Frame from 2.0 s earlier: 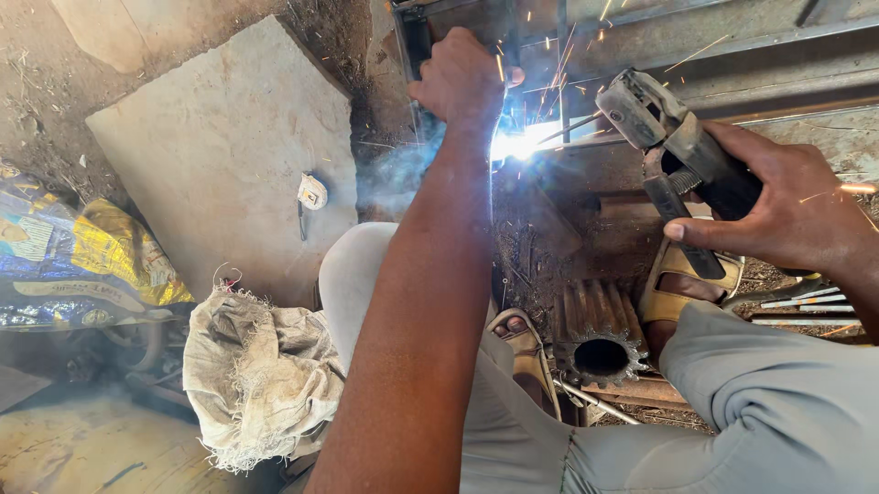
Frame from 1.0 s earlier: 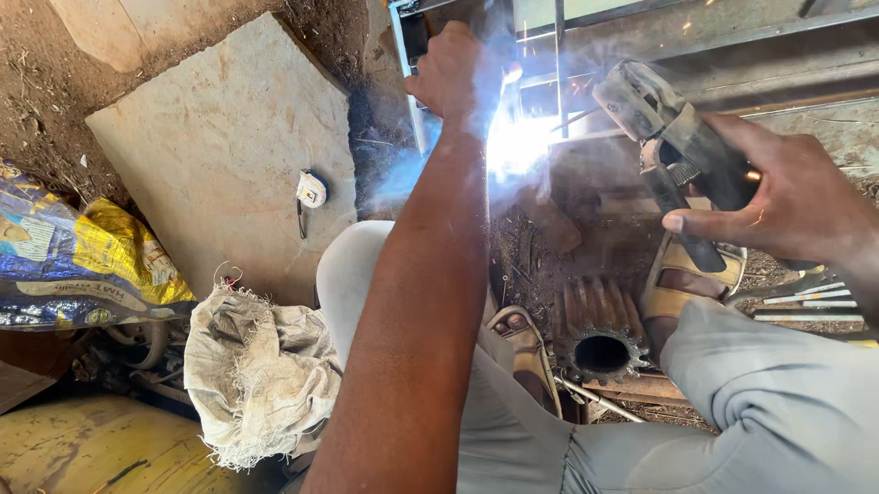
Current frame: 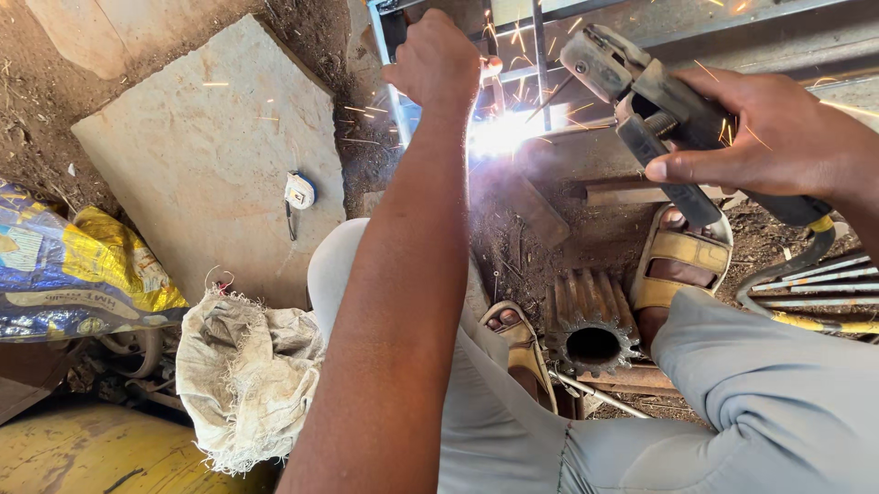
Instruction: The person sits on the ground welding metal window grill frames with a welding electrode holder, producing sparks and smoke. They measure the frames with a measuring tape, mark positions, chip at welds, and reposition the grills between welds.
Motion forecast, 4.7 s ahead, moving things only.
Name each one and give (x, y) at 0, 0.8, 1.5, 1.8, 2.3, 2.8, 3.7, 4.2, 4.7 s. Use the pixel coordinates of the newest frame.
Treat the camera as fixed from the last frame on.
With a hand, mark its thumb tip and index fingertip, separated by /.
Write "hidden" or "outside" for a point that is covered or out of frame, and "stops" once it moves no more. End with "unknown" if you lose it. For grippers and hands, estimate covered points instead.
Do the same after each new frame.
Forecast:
welding electrode holder: (673, 110) outside outside outside (878, 205) (835, 207) stops
white and blue measuring tape: (298, 192) (304, 181) (310, 170) (319, 162) (349, 180) (394, 124) (301, 81) (305, 56) (306, 52)
short square steel bar: (541, 62) (541, 62) (541, 62) (541, 62) (541, 62) (541, 62) (551, 34) (553, 36) (561, 44)
right hand: (657, 179)/(649, 111) (857, 233)/outside outside (867, 225)/outside (863, 212)/outside (482, 104)/(496, 93) (552, 6)/outside (548, 46)/outside (557, 41)/outside

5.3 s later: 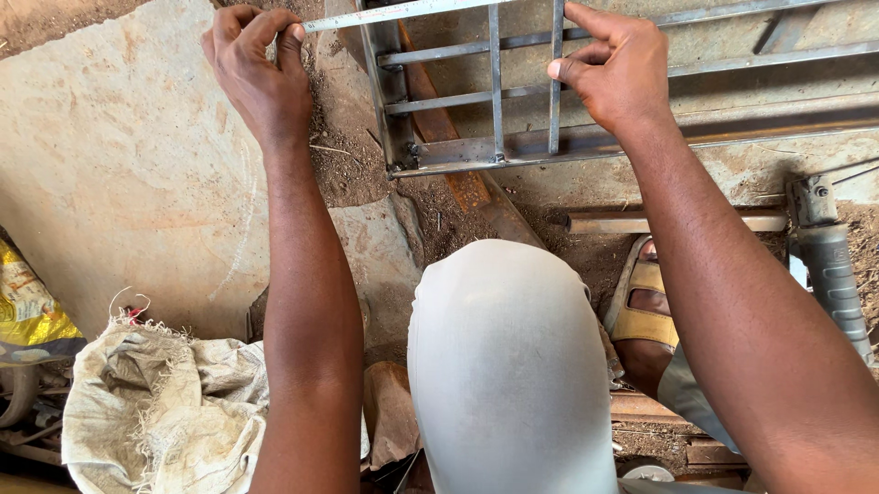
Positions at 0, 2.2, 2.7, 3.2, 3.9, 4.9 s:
white and blue measuring tape: (275, 48) (299, 165) (301, 164) (275, 185) (283, 202) (283, 202)
left hand: (302, 13)/(291, 7) (328, 144)/(320, 142) (329, 145)/(321, 141) (299, 146)/(245, 132) (465, 82)/(422, 66) (550, 69)/(513, 71)

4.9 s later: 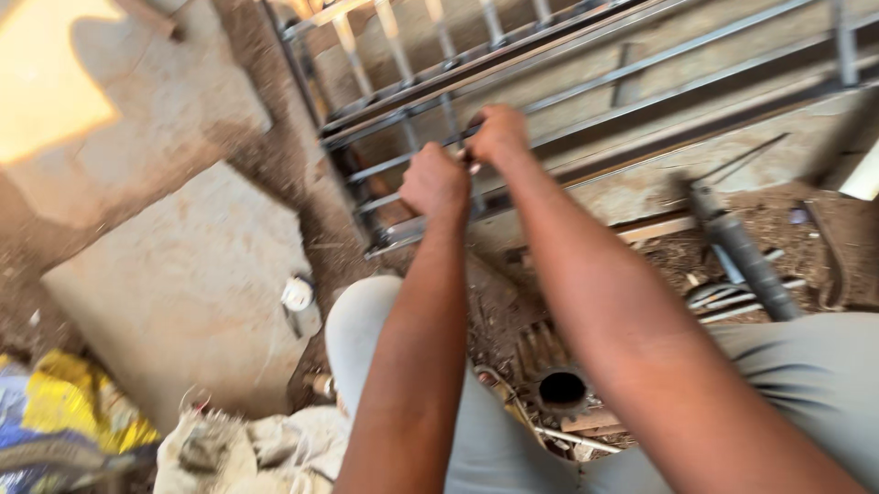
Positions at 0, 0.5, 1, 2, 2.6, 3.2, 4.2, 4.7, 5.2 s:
right hand: (452, 155)/(468, 126) (450, 159)/(472, 127) (453, 160)/(474, 129) (455, 159)/(473, 127) (457, 159)/(473, 124) (459, 162)/(473, 124) (515, 101)/(528, 102) (710, 277)/(781, 266) (692, 270)/(740, 241)

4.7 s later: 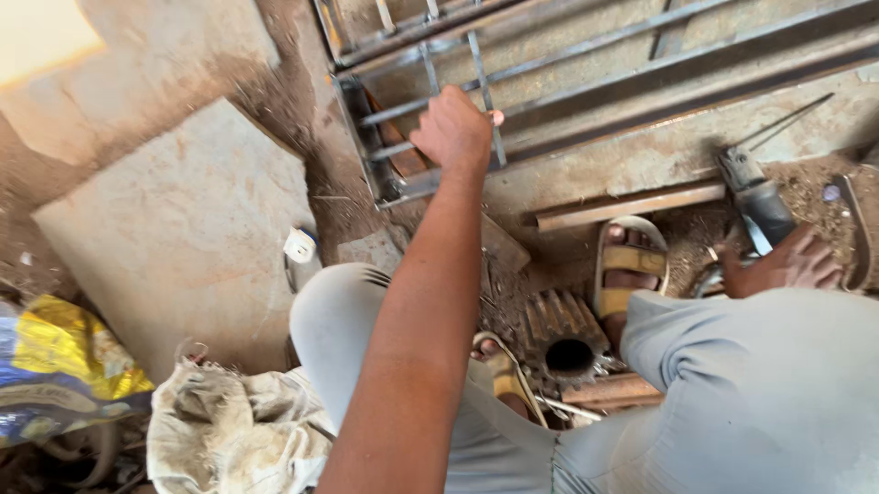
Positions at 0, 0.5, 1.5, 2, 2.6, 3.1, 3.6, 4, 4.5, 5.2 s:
welding electrode holder: (760, 209) (786, 200) (555, 114) (552, 110) (585, 102) (679, 117) (707, 118) (698, 119) (699, 120) (661, 129)
short square steel bar: (488, 99) (485, 98) (486, 98) (487, 98) (486, 94) (487, 96) (479, 73) stops
left hand: (499, 115)/(465, 117) (496, 113)/(460, 112) (461, 115)/(462, 112) (460, 111)/(457, 108) (495, 115)/(456, 110) (502, 112)/(463, 113) (498, 81)/(472, 86) (494, 84)/(479, 93) stops
right hand: (730, 252)/(807, 243) (723, 237)/(777, 209) (565, 169)/(591, 118) (561, 171)/(587, 108) (579, 152)/(607, 99) (642, 177)/(687, 133) (654, 177)/(705, 135) (650, 180)/(700, 133) (652, 180)/(705, 140) (637, 181)/(684, 132)

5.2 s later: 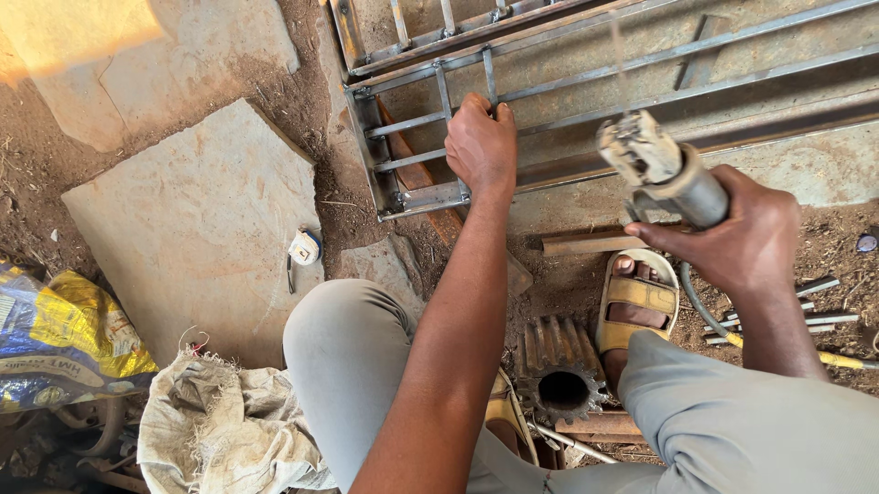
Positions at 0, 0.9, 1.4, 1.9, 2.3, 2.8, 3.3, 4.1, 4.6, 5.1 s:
welding electrode holder: (669, 173) (564, 138) (565, 135) (561, 134) (561, 134) (563, 122) (858, 221) (788, 270) stops
white and blue measuring tape: (304, 248) (304, 248) (304, 248) (304, 248) (304, 248) (304, 248) (304, 248) (384, 217) (347, 203) (297, 154)
short square steel bar: (493, 96) (495, 95) hidden hidden hidden hidden (488, 119) stops
left hand: (504, 108)/(489, 118) (484, 125)/(479, 129) (485, 122)/(483, 122) (482, 129)/(483, 124) (485, 124)/(483, 127) (493, 111)/(479, 120) (246, 242)/(244, 238) (382, 238)/(390, 206) (374, 202)/(362, 186) (307, 122)/(305, 125)
right hand: (642, 221)/(695, 176) (569, 198)/(593, 141) (568, 197)/(598, 130) (564, 194)/(592, 137) (566, 193)/(592, 137) (564, 189)/(594, 133) (823, 281)/(854, 261) (594, 255)/(593, 228) (431, 186)/(444, 181) (503, 140)/(540, 120)

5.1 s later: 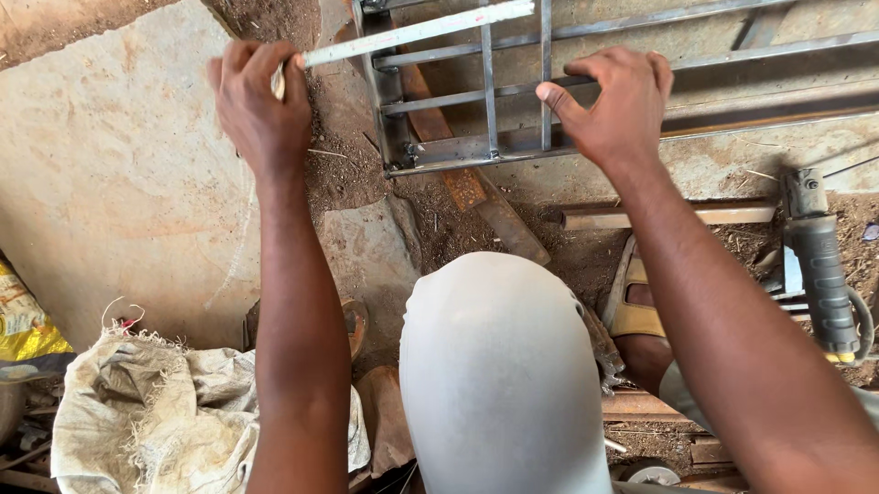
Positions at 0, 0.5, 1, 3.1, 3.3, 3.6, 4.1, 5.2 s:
white and blue measuring tape: (280, 80) (287, 72) (283, 68) (307, 182) (309, 184) (310, 186) (311, 185) (257, 256)
short square steel bar: (545, 74) (545, 74) (545, 77) (550, 118) (548, 113) (548, 109) (549, 96) (551, 102)
left hand: (295, 39)/(293, 42) (310, 12)/(306, 12) (311, 24)/(302, 19) (330, 163)/(325, 152) (332, 160)/(326, 153) (333, 160)/(328, 154) (332, 158)/(328, 150) (280, 234)/(280, 230)
right hand: (535, 93)/(574, 74) (542, 87)/(557, 83) (537, 96)/(555, 94) (549, 108)/(561, 113) (538, 101)/(556, 113) (544, 103)/(567, 113) (538, 101)/(581, 110) (538, 110)/(558, 106)

